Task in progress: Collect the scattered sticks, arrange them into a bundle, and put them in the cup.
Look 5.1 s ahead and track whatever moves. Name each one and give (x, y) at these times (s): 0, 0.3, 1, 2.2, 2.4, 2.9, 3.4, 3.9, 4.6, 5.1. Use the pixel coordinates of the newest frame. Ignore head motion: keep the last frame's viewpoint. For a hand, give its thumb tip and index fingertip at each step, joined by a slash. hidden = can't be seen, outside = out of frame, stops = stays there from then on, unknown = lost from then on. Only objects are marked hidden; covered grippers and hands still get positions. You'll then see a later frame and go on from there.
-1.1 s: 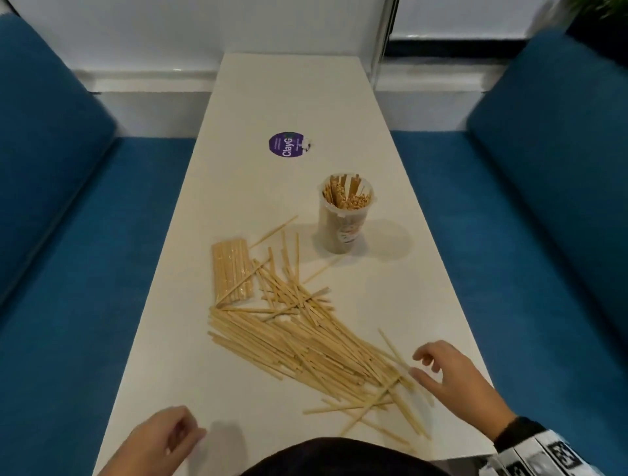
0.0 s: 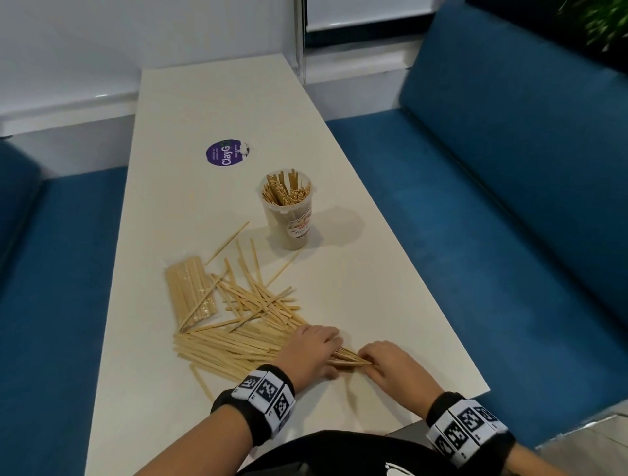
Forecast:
bundle of wooden sticks: (339, 357) (335, 351) (288, 265) (182, 252) (184, 254) (226, 268) (180, 311) (219, 362) (261, 323) (255, 347)
left hand: (342, 368)/(344, 330) (342, 358)/(346, 328) (296, 260)/(308, 265) (195, 240)/(210, 241) (203, 241)/(214, 245) (243, 249)/(243, 248) (184, 271)/(200, 289) (227, 333)/(237, 344) (280, 291)/(278, 312) (263, 314)/(268, 330)
right hand: (356, 363)/(352, 355) (359, 350)/(348, 346) (361, 289)/(373, 260) (245, 295)/(242, 310) (252, 272)/(244, 299) (244, 272)/(216, 292) (270, 314)/(272, 302) (296, 328)/(306, 341) (271, 329)/(273, 341) (299, 352)/(300, 332)

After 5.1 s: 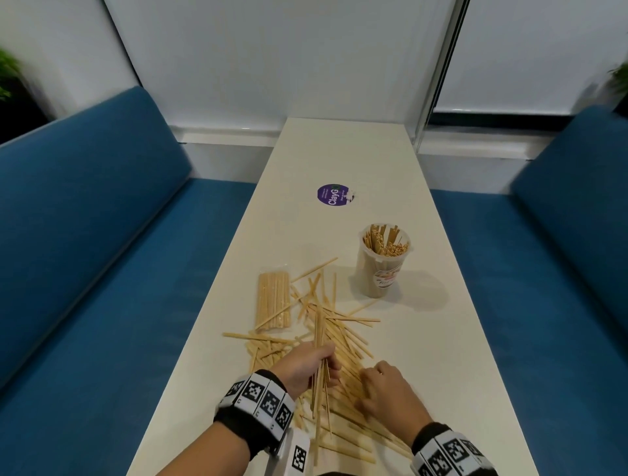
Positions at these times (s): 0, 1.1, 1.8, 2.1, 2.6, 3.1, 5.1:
bundle of wooden sticks: (319, 371) (330, 320) (328, 280) (321, 275) (341, 282) (382, 303) hidden
left hand: (334, 344)/(336, 360) (348, 308)/(342, 326) (345, 270)/(347, 287) (344, 269)/(346, 283) (362, 281)/(362, 305) (397, 324)/(391, 333) unknown
right hand: (352, 396)/(358, 377) (344, 350)/(340, 351) (349, 323)/(333, 324) (359, 311)/(339, 325) (365, 281)/(338, 296) (377, 257)/(379, 292) unknown

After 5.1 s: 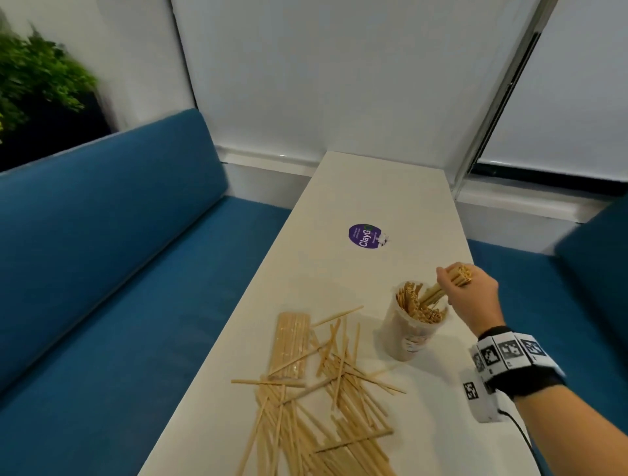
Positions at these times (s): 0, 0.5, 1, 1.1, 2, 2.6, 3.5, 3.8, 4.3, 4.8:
bundle of wooden sticks: hidden hidden hidden hidden (274, 419) (295, 421) (234, 451) (224, 454) (260, 463) (249, 441)

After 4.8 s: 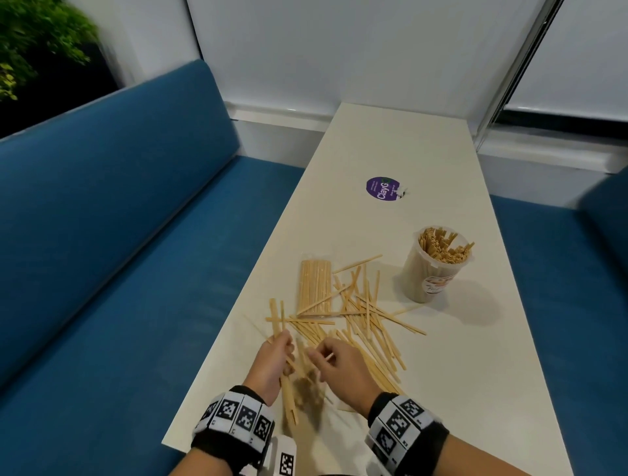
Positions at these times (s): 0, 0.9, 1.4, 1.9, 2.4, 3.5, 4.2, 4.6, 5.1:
bundle of wooden sticks: (284, 365) (287, 374) (303, 360) (303, 359) (315, 349) (361, 272) (395, 335) (427, 293) (393, 294)
left hand: (287, 332)/(293, 344) (303, 332)/(304, 346) (306, 315)/(322, 332) (308, 322)/(310, 338) (329, 307)/(322, 317) (380, 268)/(379, 286) (415, 334)/(413, 343) (367, 299)/(407, 329) (380, 300)/(405, 313)
right hand: (305, 347)/(315, 362) (334, 350)/(335, 354) (311, 336)/(307, 340) (364, 319)/(377, 316) (390, 316)/(387, 319) (366, 314)/(345, 315) (389, 270)/(398, 322) (435, 236)/(423, 289) (370, 263)/(381, 284)

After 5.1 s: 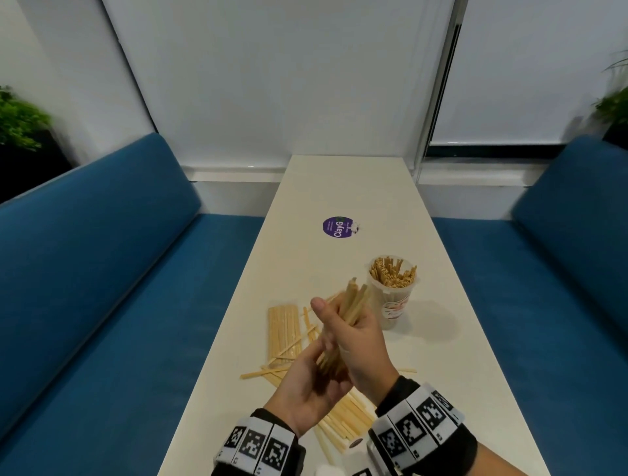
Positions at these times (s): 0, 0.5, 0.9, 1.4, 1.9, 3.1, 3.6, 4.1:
bundle of wooden sticks: (341, 326) (348, 348) (306, 397) (314, 409) (322, 390) (358, 350) (365, 330) (369, 332)
left hand: (334, 334)/(357, 342) (355, 346)/(366, 335) (325, 376)/(317, 392) (332, 393)/(329, 407) (337, 369)/(340, 381) (381, 361)/(366, 375) (339, 326)/(376, 350) (390, 360)/(375, 366)
right hand: (313, 301)/(327, 319) (330, 305)/(311, 327) (376, 450)/(387, 423) outside (393, 425)/(399, 429) (335, 306)/(333, 294) (404, 241)/(367, 287) (387, 251)/(380, 272)

